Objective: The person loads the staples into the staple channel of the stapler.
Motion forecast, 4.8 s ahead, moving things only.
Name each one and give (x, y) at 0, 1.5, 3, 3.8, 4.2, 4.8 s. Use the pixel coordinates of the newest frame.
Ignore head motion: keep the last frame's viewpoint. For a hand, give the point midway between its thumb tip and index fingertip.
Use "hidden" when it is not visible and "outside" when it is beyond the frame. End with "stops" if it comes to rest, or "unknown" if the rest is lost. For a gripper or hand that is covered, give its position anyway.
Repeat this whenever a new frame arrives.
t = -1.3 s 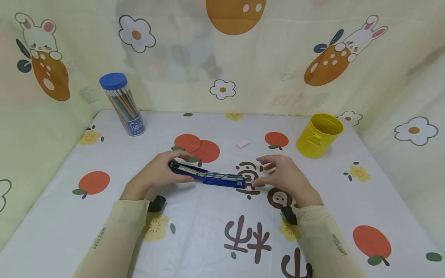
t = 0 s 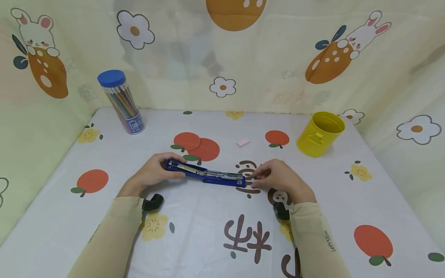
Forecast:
strip of silver staples: (250, 179) (247, 179) (233, 175) stops
right hand: (258, 181) (255, 178) (245, 178) stops

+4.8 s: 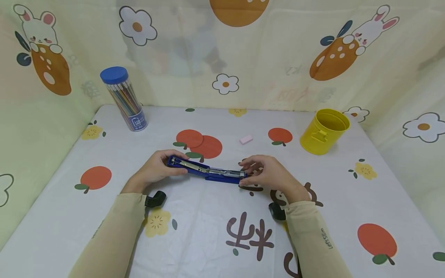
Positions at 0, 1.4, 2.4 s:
blue stapler: (208, 172) (225, 170) (230, 172)
left hand: (196, 164) (232, 161) (244, 166)

